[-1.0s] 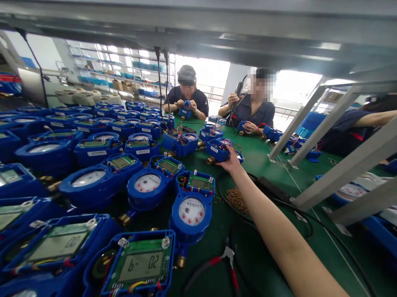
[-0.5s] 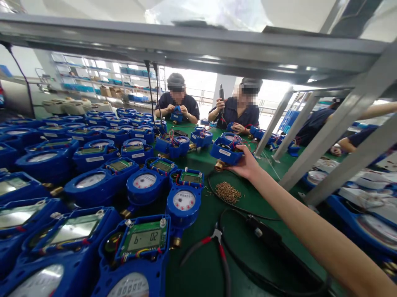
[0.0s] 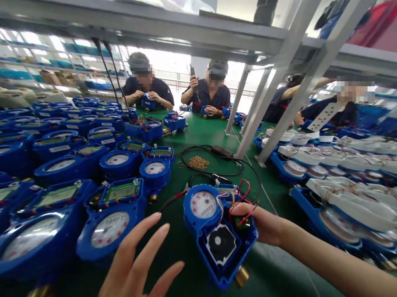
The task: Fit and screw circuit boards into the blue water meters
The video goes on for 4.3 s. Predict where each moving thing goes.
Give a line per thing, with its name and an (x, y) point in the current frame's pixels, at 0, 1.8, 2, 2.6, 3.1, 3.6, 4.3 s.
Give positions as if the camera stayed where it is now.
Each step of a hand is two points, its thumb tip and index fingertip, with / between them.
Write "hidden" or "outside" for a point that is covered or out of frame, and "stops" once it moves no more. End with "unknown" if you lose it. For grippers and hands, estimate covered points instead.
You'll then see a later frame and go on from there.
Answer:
blue water meter body: (215, 231) (232, 248) (233, 247) (234, 244) (234, 242) (228, 242) (226, 234)
LCD circuit board in blue holder: (227, 194) (230, 180) (232, 181) (233, 184) (240, 187) (242, 186) (228, 188)
right hand: (232, 211)/(223, 218) (227, 198)/(214, 197) (230, 201)/(215, 200) (252, 194)/(240, 171) (246, 199)/(238, 172) (248, 195)/(246, 172) (238, 194)/(234, 181)

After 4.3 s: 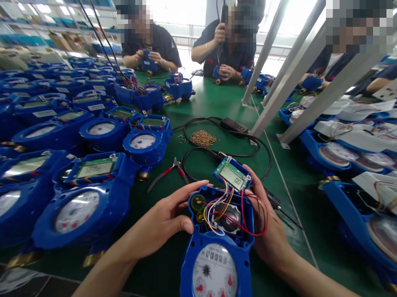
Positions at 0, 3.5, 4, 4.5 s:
blue water meter body: (218, 246) hidden hidden (230, 233)
LCD circuit board in blue holder: (233, 175) hidden hidden (163, 213)
right hand: (247, 186)/(244, 166) (278, 131)/(231, 179) (295, 123)/(261, 176) (267, 195)/(265, 203)

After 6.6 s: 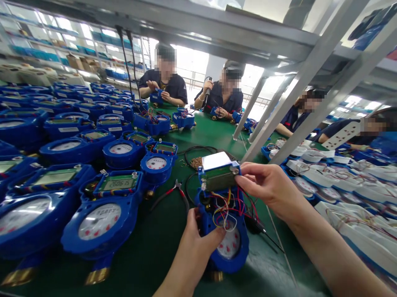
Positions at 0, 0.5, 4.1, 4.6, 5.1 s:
blue water meter body: (223, 227) (226, 246) (216, 224) (208, 228) (208, 234)
LCD circuit board in blue holder: (218, 175) (236, 186) hidden (196, 199) (183, 209)
left hand: (225, 218)/(210, 207) (227, 236)/(218, 226) unknown
right hand: (231, 179)/(230, 182) (247, 186)/(240, 194) (200, 274)/(220, 216) (196, 267)/(214, 213) outside/(213, 221)

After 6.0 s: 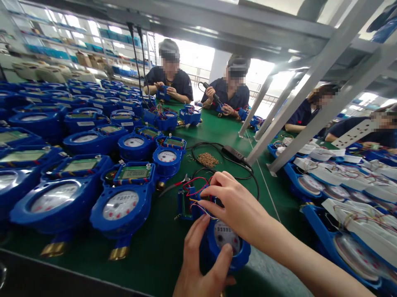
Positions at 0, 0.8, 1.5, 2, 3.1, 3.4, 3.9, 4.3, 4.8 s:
LCD circuit board in blue holder: (185, 205) (196, 186) (213, 169) (232, 172) (240, 175) (238, 175) (237, 176) (239, 179) (240, 183)
left hand: (214, 255)/(225, 237) (191, 238)/(187, 228) (203, 171)/(201, 174) (221, 166)/(218, 167) (221, 183)/(221, 185) (220, 185)/(222, 186) (217, 187)/(220, 192) (218, 187)/(218, 183) (213, 192)/(242, 159)
right hand: (197, 202)/(199, 201) (211, 186)/(209, 193) (255, 171)/(247, 171) (239, 190)/(228, 153) (234, 189)/(238, 152) (233, 191)/(235, 155) (231, 193)/(230, 158) (227, 195)/(230, 163) (232, 205)/(227, 167)

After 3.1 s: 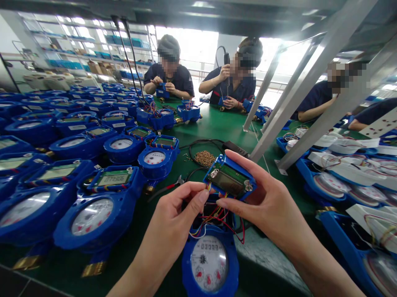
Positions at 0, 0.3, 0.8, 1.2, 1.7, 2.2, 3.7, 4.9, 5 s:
LCD circuit board in blue holder: (229, 180) (227, 180) (226, 181) (228, 186) (227, 192) (224, 188) (216, 189) stops
left hand: (206, 190)/(208, 191) (205, 192)/(209, 192) (202, 194)/(206, 201) (204, 194)/(202, 190) (196, 202)/(227, 161) (202, 193)/(222, 158) (198, 206)/(202, 214) (199, 207)/(201, 221) (201, 206)/(201, 222)
right hand: (218, 200)/(225, 151) (216, 202)/(222, 155) (215, 204)/(218, 158) (212, 206)/(217, 164) (213, 222)/(213, 170) (217, 207)/(214, 167) (210, 203)/(213, 170) (209, 200)/(217, 168) (209, 199)/(217, 168)

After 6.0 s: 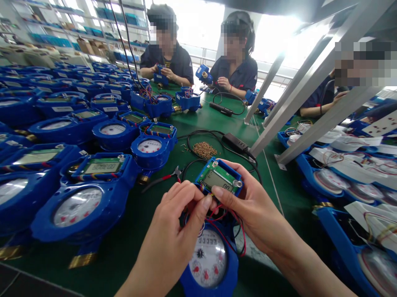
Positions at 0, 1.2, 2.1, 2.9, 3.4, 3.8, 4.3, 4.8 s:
left hand: (208, 196)/(203, 218) (208, 193)/(198, 219) (200, 195)/(205, 209) (202, 191)/(201, 209) (201, 195)/(204, 209) (203, 195)/(204, 213) stops

